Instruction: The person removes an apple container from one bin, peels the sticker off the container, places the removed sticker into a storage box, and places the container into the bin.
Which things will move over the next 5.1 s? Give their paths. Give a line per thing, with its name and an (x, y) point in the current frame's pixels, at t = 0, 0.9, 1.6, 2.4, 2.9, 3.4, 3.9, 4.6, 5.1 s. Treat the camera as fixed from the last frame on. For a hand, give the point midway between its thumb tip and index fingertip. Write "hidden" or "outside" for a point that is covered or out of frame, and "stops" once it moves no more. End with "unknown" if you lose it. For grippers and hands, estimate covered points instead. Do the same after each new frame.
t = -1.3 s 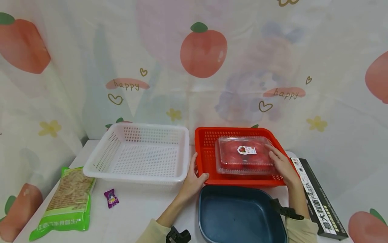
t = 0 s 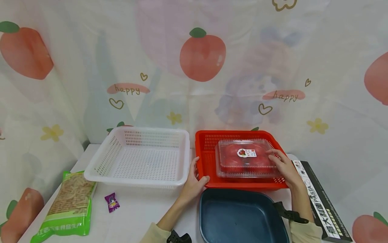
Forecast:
clear plastic apple container: (245, 158) (246, 158) (247, 157) (248, 157) (249, 154) stops
white fruit label sticker: (247, 153) (247, 153) (247, 152) (248, 151) (250, 149) (252, 147) (253, 146) (251, 147) (249, 147)
right hand: (273, 153) (273, 155) (275, 154) (276, 154) (279, 153) (281, 153) stops

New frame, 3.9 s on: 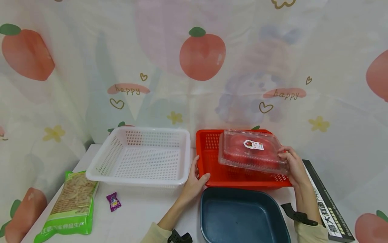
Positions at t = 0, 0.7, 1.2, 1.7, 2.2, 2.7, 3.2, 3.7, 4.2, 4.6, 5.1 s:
clear plastic apple container: (252, 151) (251, 151) (249, 152) (247, 152) (243, 153) (234, 157) (221, 159) (214, 161) (207, 165) (201, 168) (185, 187)
white fruit label sticker: (254, 145) (252, 145) (250, 146) (249, 146) (244, 146) (235, 149) (221, 152) (215, 154) (208, 157) (203, 160) (186, 179)
left hand: (211, 165) (211, 164) (210, 163) (212, 160) (208, 153) (210, 153) (197, 151) (191, 151) (182, 151) (177, 152) (164, 178)
right hand: (284, 151) (284, 151) (283, 150) (282, 150) (279, 149) (271, 151) (257, 156) (251, 158) (243, 162) (237, 163) (224, 177)

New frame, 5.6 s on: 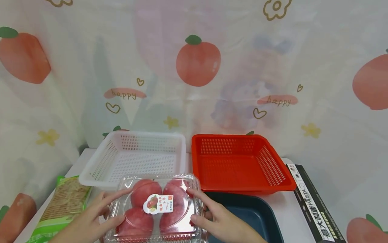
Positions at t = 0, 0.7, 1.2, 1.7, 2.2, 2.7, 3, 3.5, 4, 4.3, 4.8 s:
clear plastic apple container: (158, 210) (138, 226) (133, 226) stops
white fruit label sticker: (158, 204) (138, 221) (133, 221) (132, 220) (132, 219) (131, 218) (127, 218) (127, 218) (127, 218) (125, 219) (124, 220)
left hand: (136, 200) (118, 215) (114, 215) (115, 215) (115, 213) (114, 206) (116, 204) (122, 197) (124, 197) (124, 198) (126, 199)
right hand: (198, 201) (178, 218) (169, 222) (167, 221) (168, 220) (164, 218) (155, 211) (130, 219) (124, 220) (127, 219) (128, 220)

